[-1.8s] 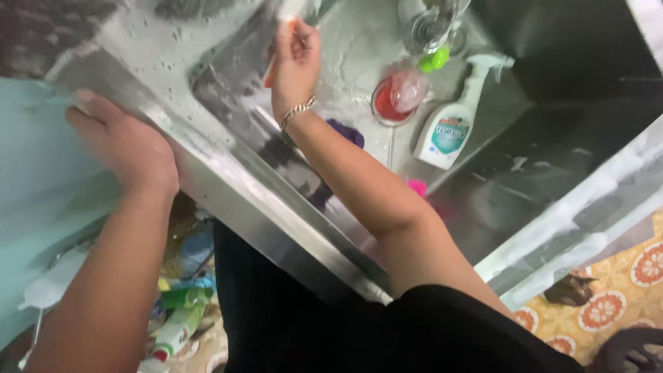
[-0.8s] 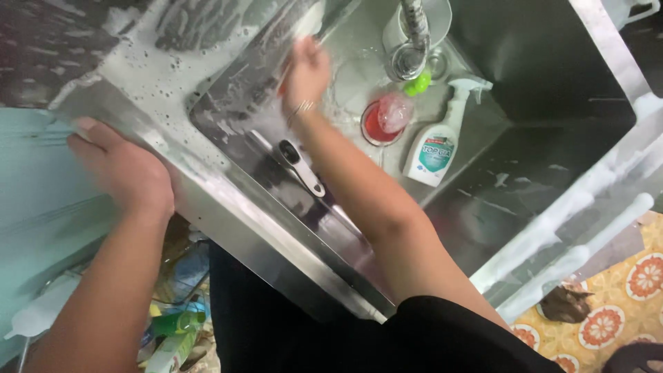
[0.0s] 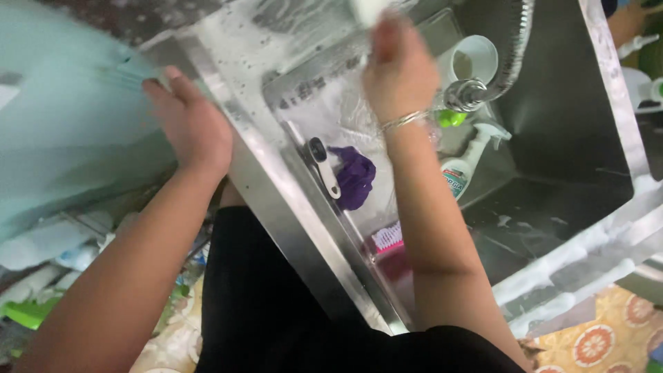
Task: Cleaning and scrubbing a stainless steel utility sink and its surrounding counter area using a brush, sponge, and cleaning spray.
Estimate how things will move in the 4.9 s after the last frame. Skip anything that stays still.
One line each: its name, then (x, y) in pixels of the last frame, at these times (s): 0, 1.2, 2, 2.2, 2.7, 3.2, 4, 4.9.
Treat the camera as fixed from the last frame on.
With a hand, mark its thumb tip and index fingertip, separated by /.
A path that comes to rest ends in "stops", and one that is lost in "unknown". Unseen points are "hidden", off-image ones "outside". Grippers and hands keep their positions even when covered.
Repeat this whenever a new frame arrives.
orange and white scrub brush: (377, 33) (362, 48) (352, 51) (390, 22) (393, 17) (344, 64) (345, 70) (317, 141)
red spray bottle with green trigger: (439, 124) (439, 124) (439, 124) (439, 124) (439, 124) (439, 124) (439, 124) (415, 151)
left hand: (174, 70)/(157, 74) (175, 67)/(161, 70) (173, 70)/(153, 73) (166, 73)/(152, 79) (168, 69)/(155, 77) (172, 72)/(162, 79) (177, 83)/(156, 88) (170, 66)/(158, 70)
right hand: (363, 59)/(367, 34) (373, 46)/(383, 33) (346, 53)/(355, 45) (396, 22)/(389, 23) (387, 22)/(392, 20) (340, 65)/(349, 58) (342, 72)/(339, 72) (423, 113)/(432, 112)

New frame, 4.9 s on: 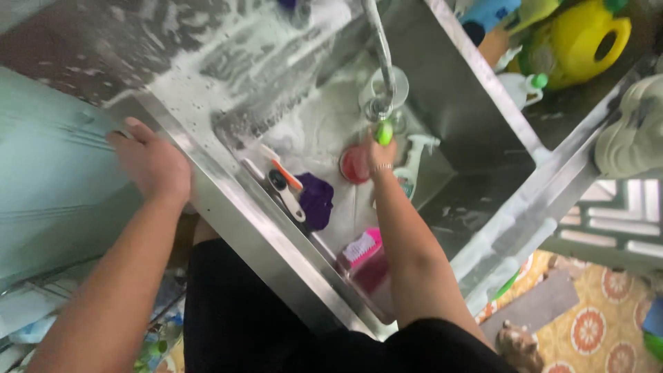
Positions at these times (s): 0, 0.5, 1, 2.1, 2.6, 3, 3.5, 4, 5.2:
red spray bottle with green trigger: (362, 159) (431, 144) (424, 88) (414, 82) (422, 55) (422, 71) (423, 94) (426, 120) (410, 173)
left hand: (131, 118)/(121, 125) (126, 119)/(107, 128) (128, 122)/(128, 125) (128, 122)/(122, 126) (134, 123)/(129, 128) (135, 124)/(125, 129) (130, 120)/(121, 125) (124, 116)/(127, 121) (118, 113)/(122, 114)
right hand: (368, 130)/(376, 127) (442, 92)/(436, 71) outside/(411, 1) outside outside unknown

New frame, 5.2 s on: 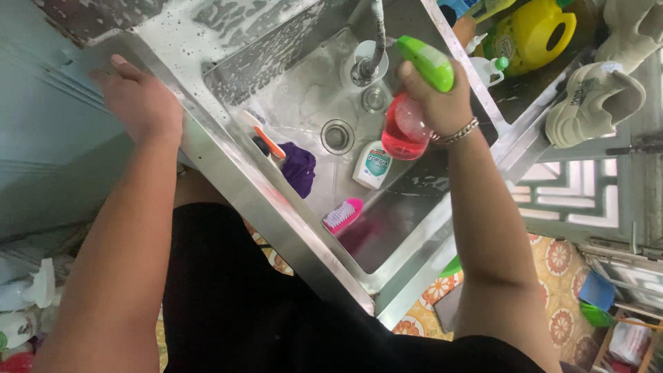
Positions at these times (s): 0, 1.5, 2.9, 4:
orange and white scrub brush: (265, 138) (265, 138) (265, 138) (295, 82)
red spray bottle with green trigger: (411, 116) (386, 120) (366, 145) (312, 120)
left hand: (118, 59)/(119, 64) (124, 57)/(116, 59) (126, 65)/(122, 69) (124, 67)/(104, 73)
right hand: (403, 69)/(402, 62) (388, 79)/(392, 72) (368, 132)/(386, 122) (316, 98)/(308, 76)

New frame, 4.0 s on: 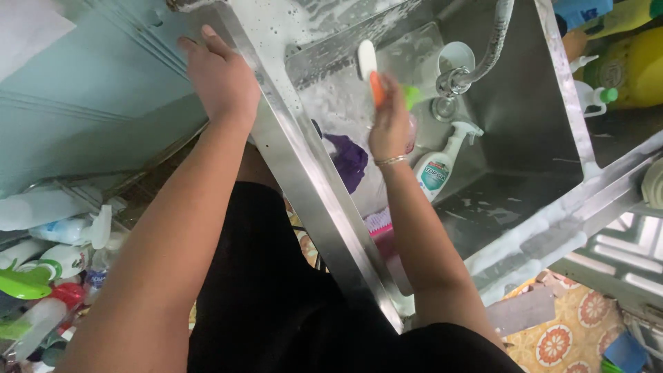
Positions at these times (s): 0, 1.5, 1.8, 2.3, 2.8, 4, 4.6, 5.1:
orange and white scrub brush: (374, 81) (285, 75) (277, 68) (297, 48) (250, 67) (229, 40) (308, 30) (335, 38)
left hand: (208, 31)/(185, 33) (208, 27)/(193, 27) (208, 26)/(206, 35) (207, 27)/(206, 36) (204, 27)/(204, 33) (207, 24)/(206, 33) (204, 25)/(207, 34) (203, 21)/(193, 25)
right hand: (385, 99)/(383, 74) (307, 72)/(317, 73) (302, 62)/(311, 62) (314, 51)/(318, 41) (282, 64)/(288, 57) (265, 46)/(273, 45) (319, 35)/(328, 27) (345, 38)/(352, 34)

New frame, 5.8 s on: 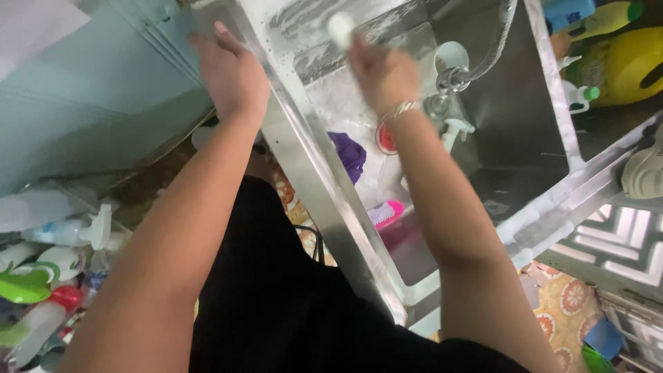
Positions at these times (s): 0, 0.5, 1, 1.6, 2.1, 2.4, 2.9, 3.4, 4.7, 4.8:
orange and white scrub brush: (354, 48) (362, 14) (344, 38) (352, 21) (348, 27) (355, 20) (346, 29) (339, 35) (347, 8) (355, 15)
left hand: (221, 31)/(217, 39) (220, 32)/(202, 36) (221, 34)/(203, 35) (222, 35)/(200, 35) (220, 33)/(216, 38) (218, 34)/(214, 38) (219, 33)/(208, 35) (220, 31)/(217, 39) (221, 30)/(200, 37) (222, 31)/(199, 39)
right hand: (357, 49)/(361, 44) (354, 21)/(361, 26) (349, 32)/(354, 26) (354, 29)/(357, 19) (357, 25)/(363, 16) (358, 26)/(368, 19) (353, 30)/(358, 20) (351, 32)/(354, 20) (353, 12)/(355, 5) (362, 11)/(363, 2)

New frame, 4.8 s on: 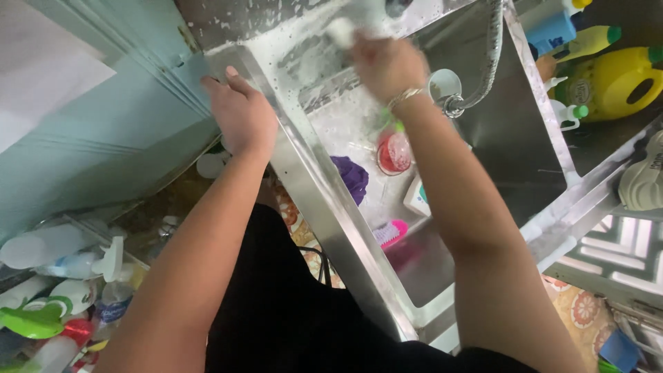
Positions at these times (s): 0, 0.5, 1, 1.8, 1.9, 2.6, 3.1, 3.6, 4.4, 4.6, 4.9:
orange and white scrub brush: (354, 47) (377, 106) (419, 147) (355, 145) stops
flexible metal faucet with spray head: (473, 99) (473, 99) (473, 99) (473, 99) (473, 99) (473, 99) (473, 99) (459, 110) (428, 121) (442, 127) (429, 119)
left hand: (232, 70)/(210, 75) (234, 75)/(216, 79) (224, 69)/(198, 71) (225, 64)/(209, 72) (226, 63)/(220, 72) (225, 58)/(206, 64) (225, 61)/(207, 63) (224, 64)/(218, 63) (218, 61)/(221, 58) (217, 70)/(226, 68) (209, 67)/(216, 59)
right hand: (361, 44)/(361, 36) (373, 105)/(376, 98) (436, 125)/(422, 134) (410, 78)/(424, 61) (407, 50)/(431, 14) (412, 11)/outside (434, 114)/(474, 103) (428, 116)/(455, 102) (403, 126)/(439, 101) (417, 131)/(451, 103) (413, 126)/(429, 119)

